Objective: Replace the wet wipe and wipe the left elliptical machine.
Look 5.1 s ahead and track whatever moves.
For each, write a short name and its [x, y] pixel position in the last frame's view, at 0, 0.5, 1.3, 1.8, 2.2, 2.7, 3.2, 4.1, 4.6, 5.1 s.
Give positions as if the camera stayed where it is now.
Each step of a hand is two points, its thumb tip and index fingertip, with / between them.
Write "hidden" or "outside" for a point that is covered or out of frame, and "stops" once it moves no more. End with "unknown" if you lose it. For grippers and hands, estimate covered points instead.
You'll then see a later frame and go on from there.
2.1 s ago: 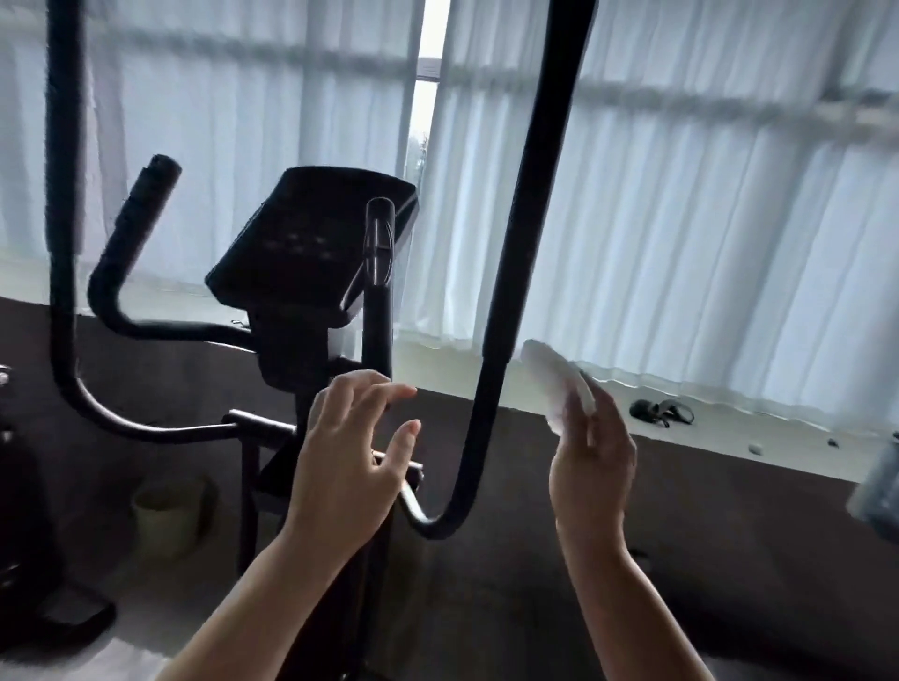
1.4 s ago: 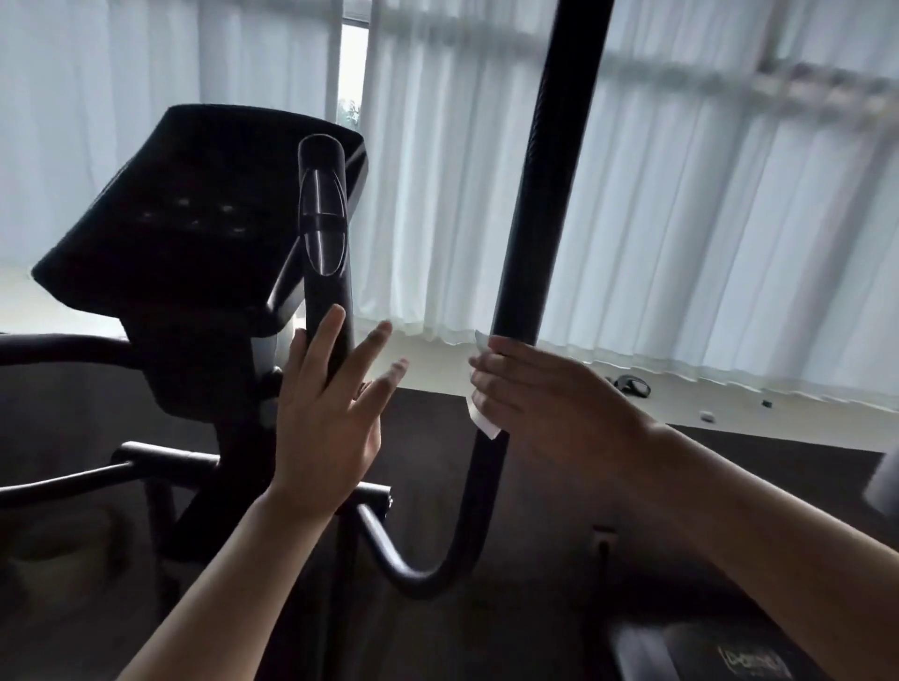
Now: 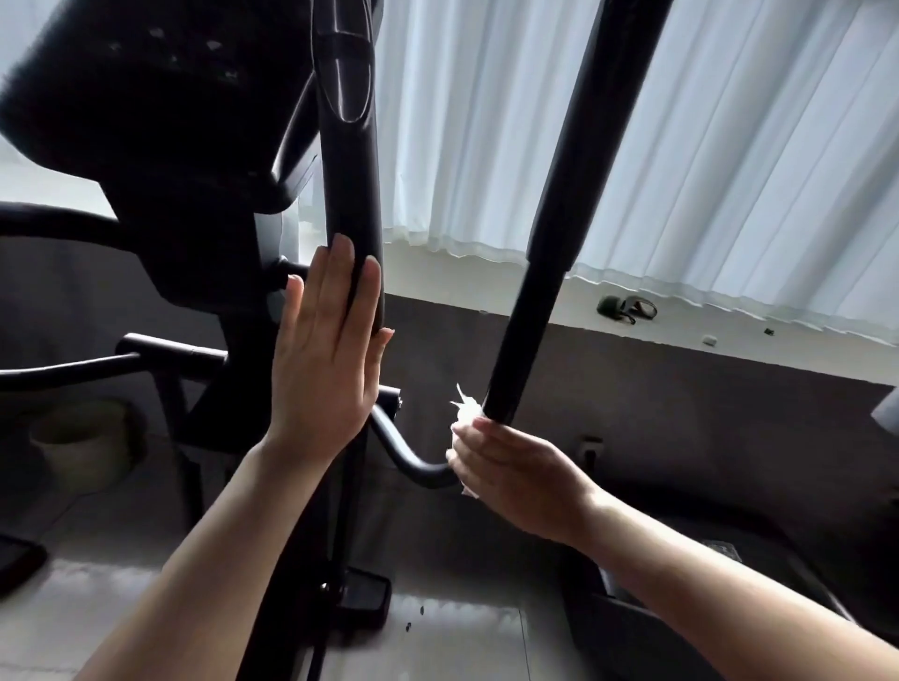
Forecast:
white wet wipe: [469, 425] [480, 398] [463, 437] [457, 461] [464, 439] [458, 481] [419, 471] [411, 455] [390, 435] [413, 455]
left hand: [379, 317]/[350, 252] [381, 320]/[351, 257] [361, 453]/[347, 384] [347, 507]/[361, 479] [428, 476]/[447, 448] [439, 451]/[460, 470] [415, 444]/[427, 461] [410, 444]/[428, 459] [392, 438]/[384, 414] [405, 440]/[422, 451]
right hand: [482, 467]/[467, 448] [507, 426]/[479, 399] [452, 504]/[448, 461] [427, 483]/[427, 455] [465, 477]/[454, 459] [484, 448]/[468, 409] [479, 445]/[465, 413] [468, 447]/[462, 417] [473, 448]/[463, 424] [471, 450]/[466, 431]

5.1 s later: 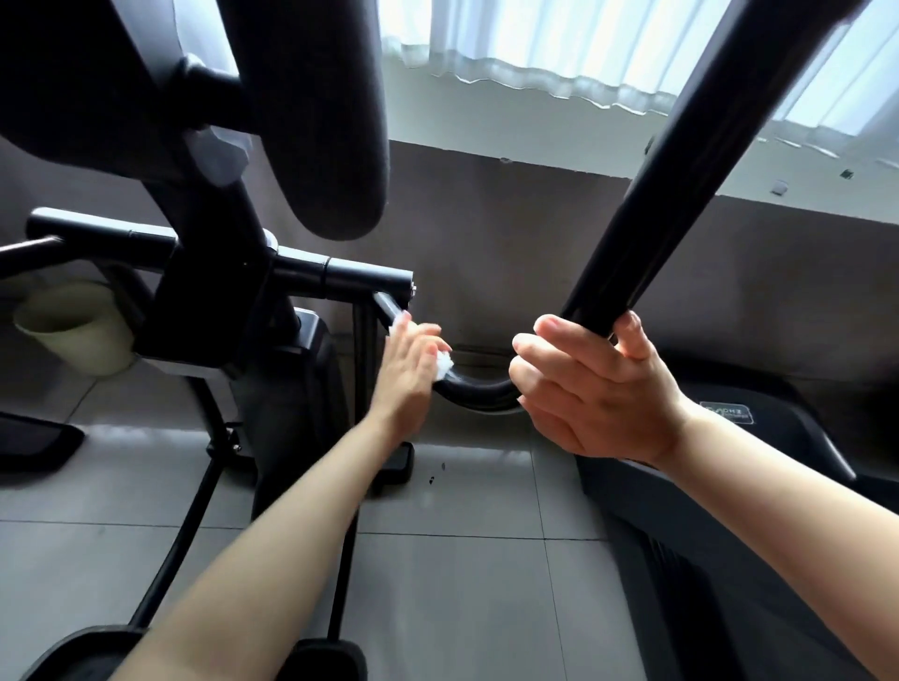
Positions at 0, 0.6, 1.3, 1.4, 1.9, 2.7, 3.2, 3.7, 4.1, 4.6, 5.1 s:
white wet wipe: [437, 359] [524, 399] [548, 376] [566, 355] [544, 379] [643, 272] [765, 141] outside hidden hidden hidden
left hand: [427, 345]/[447, 351] [516, 402]/[498, 351] [563, 383]/[531, 343] [583, 361]/[546, 322] [564, 389]/[526, 341] [689, 202]/[682, 71] [746, 157]/[702, 17] unknown
right hand: [526, 371]/[520, 347] [608, 395]/[571, 357] [637, 407]/[613, 345] [645, 402]/[622, 336] [711, 387]/[688, 323] [747, 271]/[776, 107] outside unknown

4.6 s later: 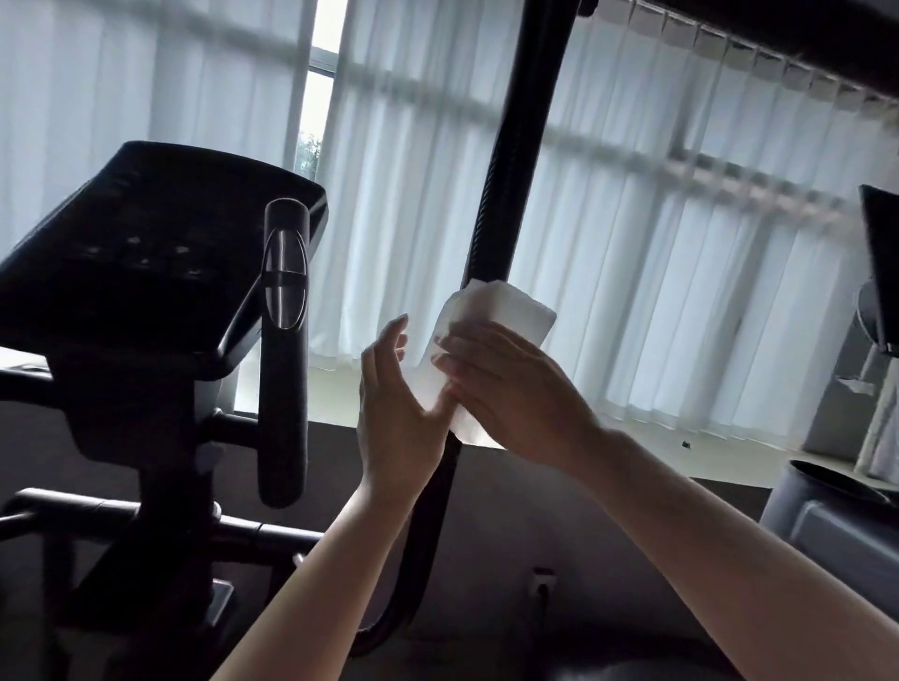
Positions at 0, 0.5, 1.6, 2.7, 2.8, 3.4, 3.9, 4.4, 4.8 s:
white wet wipe: [475, 344] [481, 246] [476, 231] [492, 196] [490, 193] [478, 170] [502, 44] outside [458, 241]
left hand: [464, 373]/[407, 318] [328, 341]/[341, 271] [391, 239]/[382, 185] [480, 248]/[469, 214] [450, 266]/[443, 232] [351, 234]/[346, 133] [349, 219]/[330, 129] [356, 208]/[330, 132] [367, 231]/[339, 155]
right hand: [449, 387]/[440, 359] [471, 268]/[471, 256] [500, 174]/[483, 170] [497, 229]/[482, 195] [482, 229]/[476, 202] [480, 161]/[489, 168] [508, 52]/[512, 46] outside [445, 217]/[480, 239]

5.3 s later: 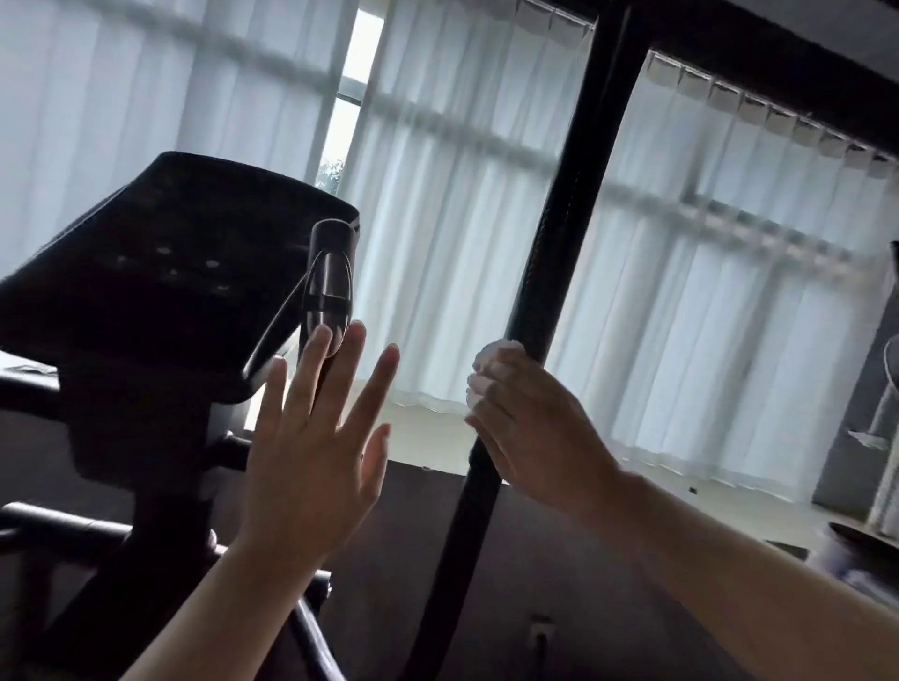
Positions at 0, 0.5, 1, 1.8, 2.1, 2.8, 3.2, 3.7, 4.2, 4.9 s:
white wet wipe: [490, 362] [433, 575] [449, 566] [525, 355] [526, 384] [641, 124] [661, 14] [621, 175] [541, 437] [451, 624]
left hand: [377, 417]/[377, 341] [348, 405]/[378, 345] [329, 419]/[380, 368] [440, 425]/[454, 360] [537, 342]/[544, 282] [595, 209]/[618, 154] [593, 205]/[611, 153] [578, 319]/[587, 250] [513, 446]/[534, 383] [441, 614]/[457, 539]
right hand: [474, 393]/[482, 391] [439, 574]/[434, 571] [477, 598]/[440, 570] [537, 388]/[541, 354] [535, 412]/[531, 375] [635, 145]/[635, 114] [665, 24]/[637, 32] [606, 207]/[604, 188] [553, 458]/[539, 428] [448, 653]/[447, 618]

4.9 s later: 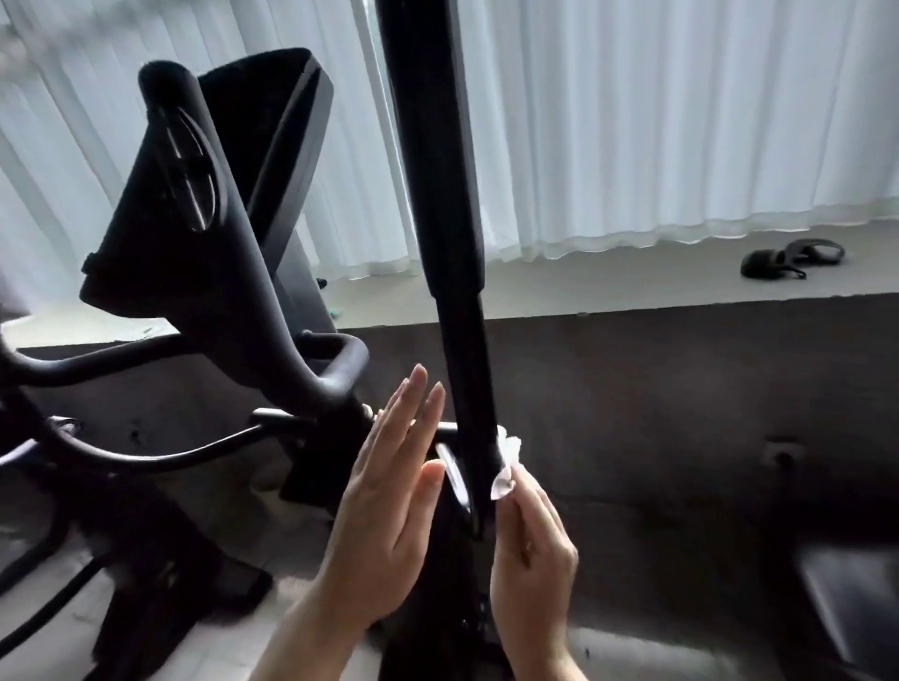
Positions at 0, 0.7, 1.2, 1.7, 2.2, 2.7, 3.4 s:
white wet wipe: [504, 461] [495, 503] [487, 499] [440, 456] [489, 502] [465, 427] [455, 235]
left hand: [440, 454]/[440, 379] [497, 491]/[457, 437] [523, 470]/[439, 435] [524, 463]/[437, 450] [538, 479]/[451, 464] [581, 388]/[435, 396] [420, 193]/[350, 239]
right hand: [503, 486]/[499, 455] [502, 529]/[477, 516] [513, 533]/[481, 507] [463, 466]/[435, 468] [519, 499]/[473, 491] [488, 468]/[474, 432] [473, 280]/[444, 243]

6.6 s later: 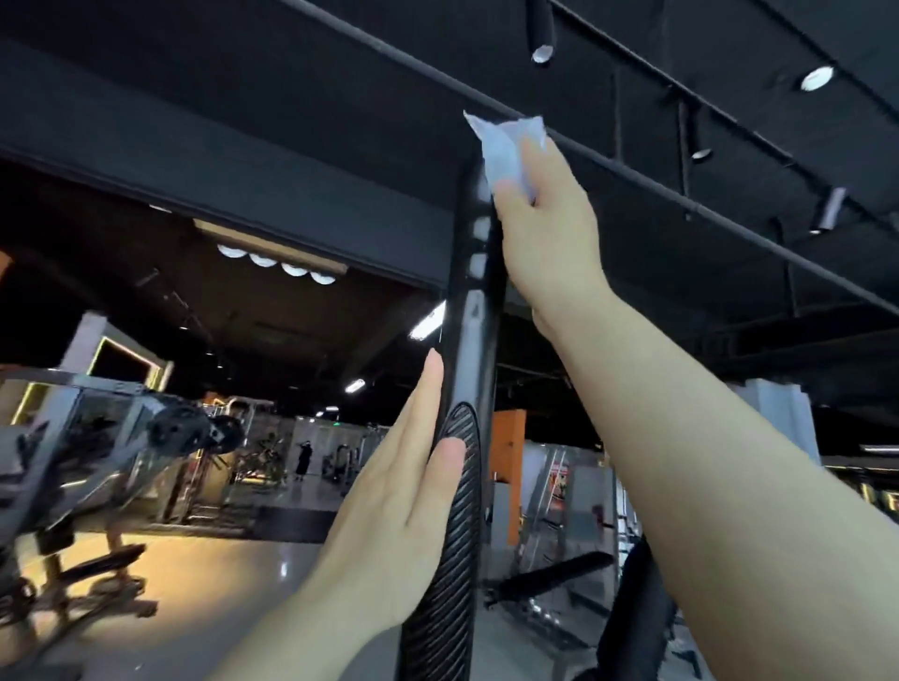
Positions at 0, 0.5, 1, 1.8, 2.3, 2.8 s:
white wet wipe: [506, 152] [460, 349] [477, 187] [450, 244] [406, 536] [412, 565]
right hand: [511, 175]/[486, 141] [493, 367]/[521, 369] [503, 221]/[484, 191] [473, 271]/[453, 291] [435, 546]/[407, 546] [412, 615]/[389, 612]

